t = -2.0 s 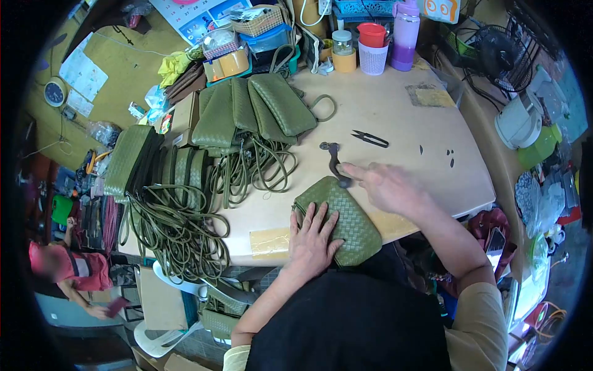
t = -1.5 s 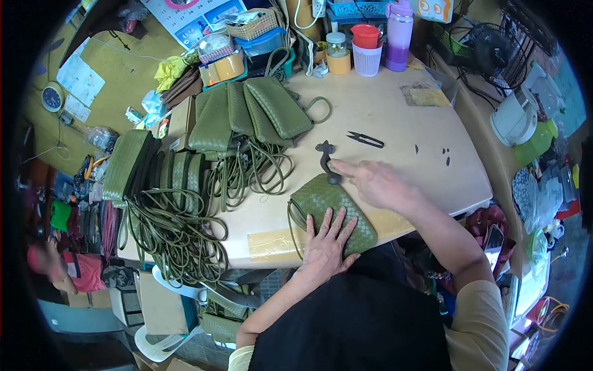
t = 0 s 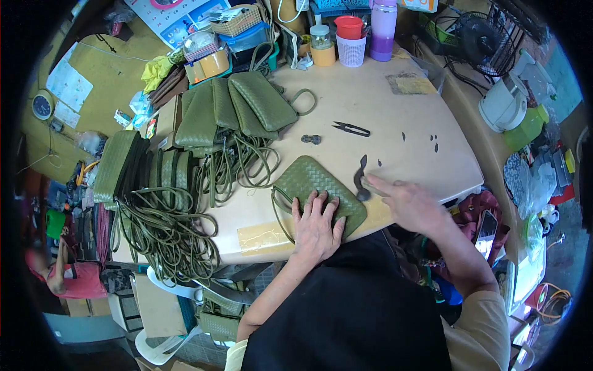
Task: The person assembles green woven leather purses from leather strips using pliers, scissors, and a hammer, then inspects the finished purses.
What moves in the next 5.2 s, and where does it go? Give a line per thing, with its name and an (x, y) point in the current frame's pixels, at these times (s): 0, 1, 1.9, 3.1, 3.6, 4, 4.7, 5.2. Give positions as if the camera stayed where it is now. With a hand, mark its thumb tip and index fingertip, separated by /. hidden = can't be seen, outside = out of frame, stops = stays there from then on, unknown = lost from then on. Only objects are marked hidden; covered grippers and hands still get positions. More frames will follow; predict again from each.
green woven leather purse with wrist strap: (321, 197) (322, 200) (305, 214) (289, 207) (305, 196) (300, 198) (286, 210) (289, 210)
wooden-handled hammer: (378, 187) (368, 136) (344, 140) stops
black thread snips: (352, 129) (336, 135) (314, 142) stops
left hand: (342, 220)/(335, 199) (289, 196)/(275, 179) (306, 221)/(303, 190) (300, 202)/(291, 200) (216, 200)/(213, 198) (230, 202)/(239, 188) (243, 213)/(244, 209) (246, 218)/(246, 209)
right hand: (389, 201)/(373, 177) (370, 140)/(369, 126) (311, 209)/(309, 185) (305, 208)/(311, 192) (355, 185)/(360, 181) (350, 198)/(357, 189) (334, 200)/(333, 199) (331, 188)/(327, 195)

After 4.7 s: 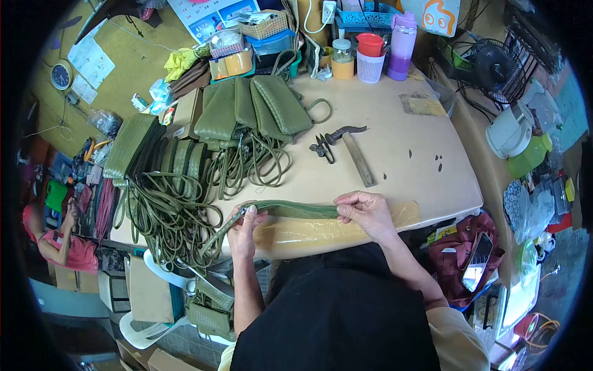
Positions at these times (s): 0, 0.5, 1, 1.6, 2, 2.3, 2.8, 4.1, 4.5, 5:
green woven leather purse with wrist strap: (293, 210) (295, 210) (284, 213) (323, 212) (324, 208) (303, 206) (301, 206) (303, 214) stops
left hand: (251, 207)/(252, 204) (253, 212)/(254, 204) (257, 200)/(247, 181) (295, 217)/(297, 208) (285, 220)/(283, 209) (268, 225)/(266, 215) (268, 216)/(269, 209) (282, 222)/(281, 220) stops
right hand: (340, 204)/(338, 204) (337, 193)/(333, 200) (310, 238)/(321, 234) (331, 221)/(328, 210) (365, 195)/(368, 178) (352, 206)/(361, 199) (345, 201)/(356, 190) (270, 218)/(272, 213) (276, 211)/(270, 211) (273, 216)/(279, 209)

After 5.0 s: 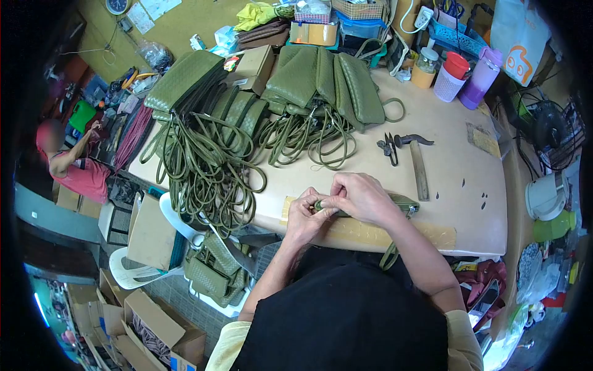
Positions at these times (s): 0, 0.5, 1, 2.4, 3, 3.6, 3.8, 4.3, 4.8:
green woven leather purse with wrist strap: (361, 205) (358, 206) (377, 198) (374, 202) (377, 203) (377, 206) (342, 177) (348, 206) (345, 202)
small dark metal tool: (384, 147) (384, 147) (385, 145) hidden (355, 207) (406, 221) (351, 247) (425, 229) (409, 219)
left hand: (337, 208)/(334, 201) (329, 205)/(327, 203) (347, 216)/(348, 207) (342, 211)/(341, 207) (343, 209)/(342, 208) (344, 216)/(344, 211) (333, 190)/(338, 180) (356, 230)/(366, 202) (355, 210)/(352, 207)
right hand: (331, 200)/(338, 195) (378, 173)/(373, 171) (385, 151)/(384, 139) (366, 208)/(368, 205) (353, 212)/(355, 209) (407, 224)/(407, 216) (354, 254)/(348, 243) (412, 238)/(409, 228) (388, 212)/(384, 207)

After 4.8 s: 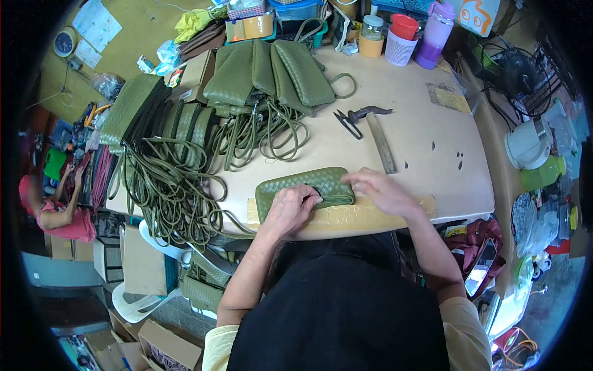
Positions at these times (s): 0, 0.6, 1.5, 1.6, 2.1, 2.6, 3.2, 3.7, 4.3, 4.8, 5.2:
green woven leather purse with wrist strap: (306, 192) (305, 192) (319, 192) (319, 192) (320, 193) (333, 188) (332, 190) (328, 191) stops
wooden-handled hammer: (379, 137) (379, 137) (379, 137) (379, 137) (379, 137) (377, 131) (365, 150) (337, 195) (386, 128) stops
small dark metal tool: (376, 197) (348, 188) (353, 197) (337, 198) hidden hidden hidden hidden hidden (348, 179) (337, 189)
left hand: (317, 199)/(314, 195) (320, 201)/(314, 199) (312, 211)/(309, 208) (312, 210)/(308, 208) (313, 209)/(309, 206) (324, 211)/(319, 207) (325, 213)/(319, 209) (324, 215)/(318, 210) (304, 223)/(298, 203) (300, 204)/(300, 196) (298, 207)/(299, 197)
right hand: (353, 193)/(348, 189) (337, 201)/(341, 195) (351, 205)/(351, 196) (335, 205)/(337, 197) (340, 211)/(345, 203) (374, 157)/(375, 154) (368, 166)/(367, 161) (341, 210)/(342, 213) (385, 133)/(395, 130) (334, 188)/(347, 179) (331, 199)/(335, 191)

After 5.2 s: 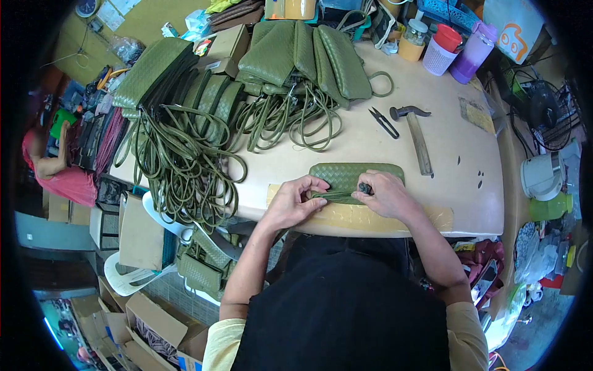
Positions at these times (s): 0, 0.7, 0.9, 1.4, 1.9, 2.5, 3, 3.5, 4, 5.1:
small dark metal tool: (365, 188) (346, 188) (321, 193) (351, 183) (339, 194) (354, 198) (380, 193) (395, 195) (413, 199) (389, 188)
right hand: (357, 197)/(363, 189) (340, 201)/(344, 191) (320, 199)/(323, 190) (347, 186)/(352, 180) (339, 203)/(347, 193) (349, 209)/(358, 199) (375, 203)/(386, 195) (394, 205)/(396, 194) (409, 205)/(417, 197) (389, 195)/(392, 189)

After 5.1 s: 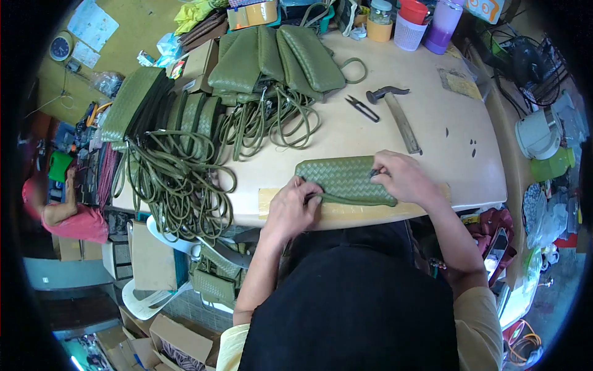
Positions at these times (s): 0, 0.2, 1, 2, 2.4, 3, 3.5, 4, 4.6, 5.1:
green woven leather purse with wrist strap: (347, 181) (355, 178) (354, 169) (349, 169) (341, 151) (349, 185) (348, 192) (354, 203) (356, 205) (343, 182)
small dark metal tool: (375, 173) (377, 176) (383, 188) (389, 184) (389, 179) (388, 169) (391, 168) (390, 176) (394, 177) (353, 169)
left hand: (319, 202)/(317, 193) (323, 191)/(322, 183) (344, 187)/(341, 182) (360, 192)/(352, 183) (345, 157)/(332, 158) (323, 179)/(315, 179) (330, 191)/(319, 190) (328, 191)/(325, 191) (320, 197)/(325, 187) (325, 186)/(321, 165)
right hand: (376, 179)/(378, 173) (397, 181)/(390, 171) (375, 196)/(378, 192) (378, 195)/(388, 185) (358, 203)/(366, 172) (371, 191)/(376, 179) (374, 188)/(377, 180) (375, 195)/(378, 187) (377, 195)/(382, 186) (347, 179)/(338, 163)

